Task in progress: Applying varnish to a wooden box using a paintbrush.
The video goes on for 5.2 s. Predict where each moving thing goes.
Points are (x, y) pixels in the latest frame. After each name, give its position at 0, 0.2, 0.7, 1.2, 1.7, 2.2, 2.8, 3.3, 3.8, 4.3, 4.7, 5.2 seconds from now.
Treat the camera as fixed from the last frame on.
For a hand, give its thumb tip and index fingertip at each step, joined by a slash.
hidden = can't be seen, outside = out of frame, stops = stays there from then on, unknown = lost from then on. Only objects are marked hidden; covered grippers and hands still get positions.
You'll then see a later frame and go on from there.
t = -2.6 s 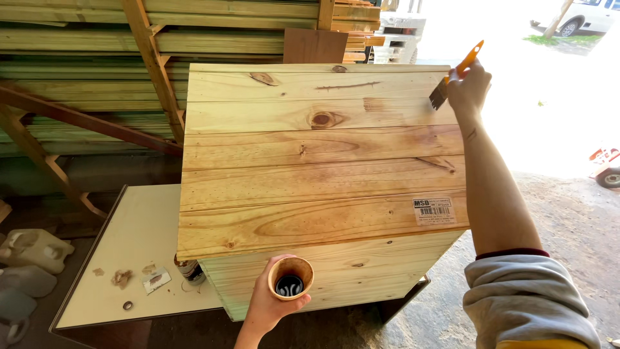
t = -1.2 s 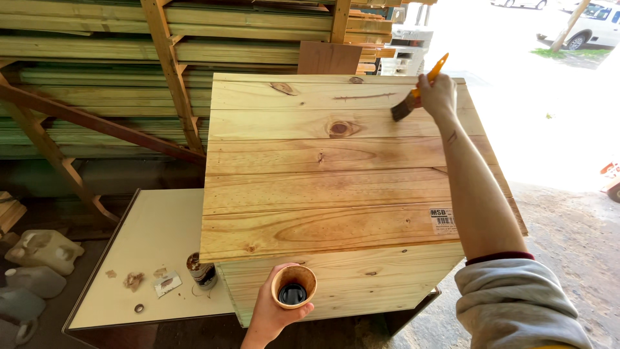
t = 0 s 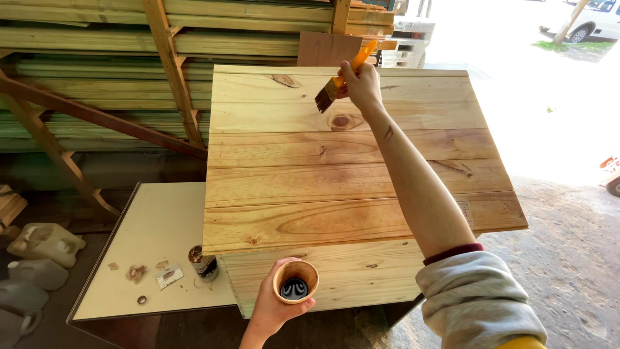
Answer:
paintbrush with orange handle: (344, 79) (355, 81) (425, 85) (412, 82) (358, 86) (385, 87) (447, 90) (380, 90) (360, 93) (419, 90) (431, 89) (405, 87)
right hand: (345, 62)/(341, 75) (355, 65)/(352, 77) (425, 67)/(422, 78) (409, 69)/(411, 84) (359, 70)/(355, 83) (385, 73)/(381, 82) (443, 77)/(446, 87) (377, 78)/(374, 92) (361, 77)/(356, 87) (420, 73)/(416, 86) (428, 76)/(430, 88) (398, 84)/(401, 87)

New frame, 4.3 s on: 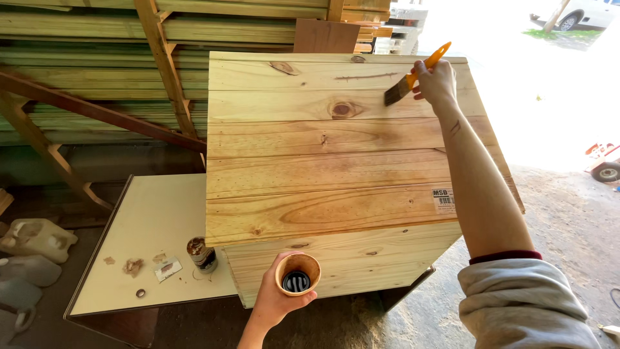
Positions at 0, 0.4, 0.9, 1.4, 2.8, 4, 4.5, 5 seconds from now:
paintbrush with orange handle: (416, 77) (427, 76) (401, 74) (336, 80) (399, 80) (340, 78) (343, 88) (393, 90)
right hand: (417, 60)/(412, 73) (424, 63)/(426, 74) (394, 71)/(396, 74) (331, 79)/(337, 82) (395, 68)/(397, 73) (335, 76)/(341, 85) (338, 77)/(339, 82) (390, 81)/(390, 86)

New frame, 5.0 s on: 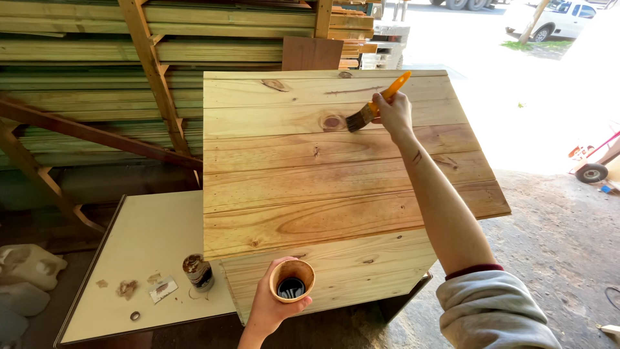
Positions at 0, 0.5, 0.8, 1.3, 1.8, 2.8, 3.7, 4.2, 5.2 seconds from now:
paintbrush with orange handle: (378, 103) (418, 100) (433, 94) (375, 98) (343, 109) (331, 256) (334, 259) (342, 256) (339, 137)
paper cup of varnish: (292, 281) (292, 280) (292, 281) (291, 282) (292, 284) (316, 278) (321, 276) (317, 271) (302, 278)
left hand: (311, 299)/(297, 262) (312, 299)/(299, 261) (313, 299)/(298, 261) (311, 299)/(297, 263) (312, 299)/(297, 263) (334, 302)/(320, 257) (337, 299)/(324, 257) (336, 293)/(322, 254) (322, 296)/(304, 260)
right hand: (374, 94)/(375, 99) (415, 88)/(419, 92) (427, 86)/(428, 91) (368, 99)/(373, 103) (337, 105)/(342, 114) (324, 262)/(324, 260) (325, 266)/(326, 264) (330, 260)/(332, 260) (331, 130)/(330, 134)

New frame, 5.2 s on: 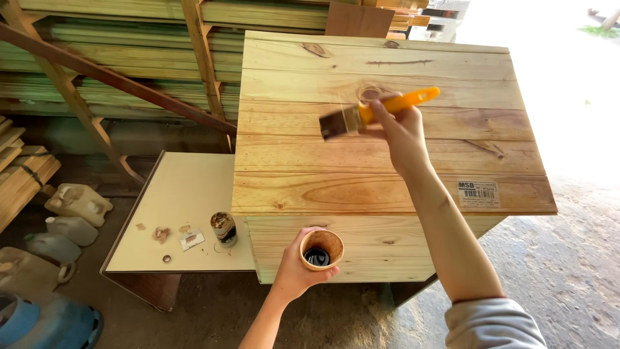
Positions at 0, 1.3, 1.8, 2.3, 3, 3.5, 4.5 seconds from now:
paintbrush with orange handle: (378, 111) (365, 68) (419, 63) (369, 51) (297, 46) (289, 51) (392, 54)
paper cup of varnish: (321, 250) (307, 254) (312, 256) (306, 256) (294, 257) (290, 257) (306, 258)
left hand: (339, 269)/(325, 233) (324, 274)/(313, 238) (328, 275)/(318, 239) (323, 274)/(312, 238) (312, 275)/(298, 240) (307, 276)/(294, 241) (322, 276)/(311, 242)
right hand: (370, 104)/(368, 107) (363, 60)/(365, 62) (415, 55)/(418, 59) (366, 51)/(368, 54) (294, 49)/(297, 52) (285, 42)/(287, 45) (391, 54)/(389, 55)

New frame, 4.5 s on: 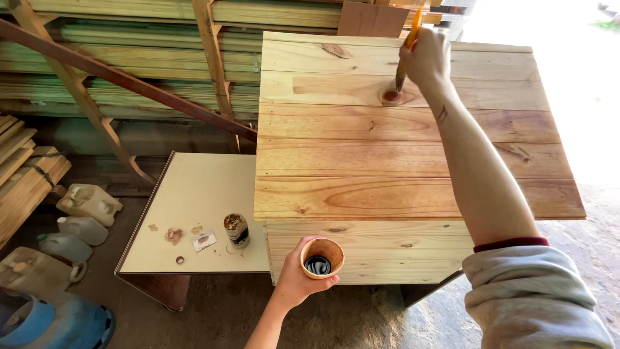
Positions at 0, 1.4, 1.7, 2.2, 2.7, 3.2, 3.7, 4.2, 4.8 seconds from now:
paintbrush with orange handle: (408, 50) (282, 60) (310, 68) (368, 72) (394, 61) (344, 62) (305, 58) (287, 56) (346, 60)
paper cup of varnish: (322, 259) (306, 258) (304, 258) (314, 259) (319, 259) (312, 262) (303, 263) stops
left hand: (339, 277)/(327, 242) (324, 278)/(310, 242) (322, 276)/(308, 241) (331, 278)/(319, 243) (335, 278)/(323, 243) (329, 280)/(316, 245) (321, 282)/(307, 246) stops
right hand: (406, 50)/(405, 51) (276, 56)/(278, 58) (305, 63)/(308, 64) (363, 66)/(367, 68) (392, 64)/(393, 64) (344, 70)/(344, 72) (298, 67)/(302, 67) (282, 51)/(284, 54) (341, 55)/(343, 55)

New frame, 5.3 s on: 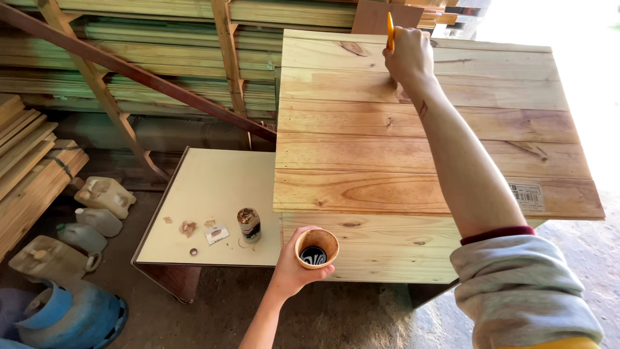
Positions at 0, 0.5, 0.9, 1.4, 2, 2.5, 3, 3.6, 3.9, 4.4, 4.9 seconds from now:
paintbrush with orange handle: (390, 46) (347, 41) (313, 41) (333, 54) (405, 60) (466, 59) (388, 63) (373, 74) (418, 83) (495, 82) (502, 74)
paper cup of varnish: (317, 248) (317, 245) (322, 243) (320, 243) (329, 245) (336, 249) (331, 254) (328, 257) (331, 256) stops
left hand: (334, 268)/(321, 233) (334, 264)/(321, 230) (339, 261)/(326, 226) (336, 261)/(323, 228) (344, 264)/(333, 231) (353, 268)/(343, 233) (349, 274)/(338, 239) (346, 274)/(334, 241) (349, 274)/(338, 241) stops
right hand: (389, 48)/(393, 45) (340, 44)/(343, 45) (307, 43)/(309, 43) (328, 45)/(333, 47) (403, 52)/(405, 55) (461, 64)/(466, 62) (388, 73)/(394, 71) (372, 67)/(373, 66) (420, 75)/(422, 76) (493, 75)/(499, 75) (505, 74)/(502, 75)

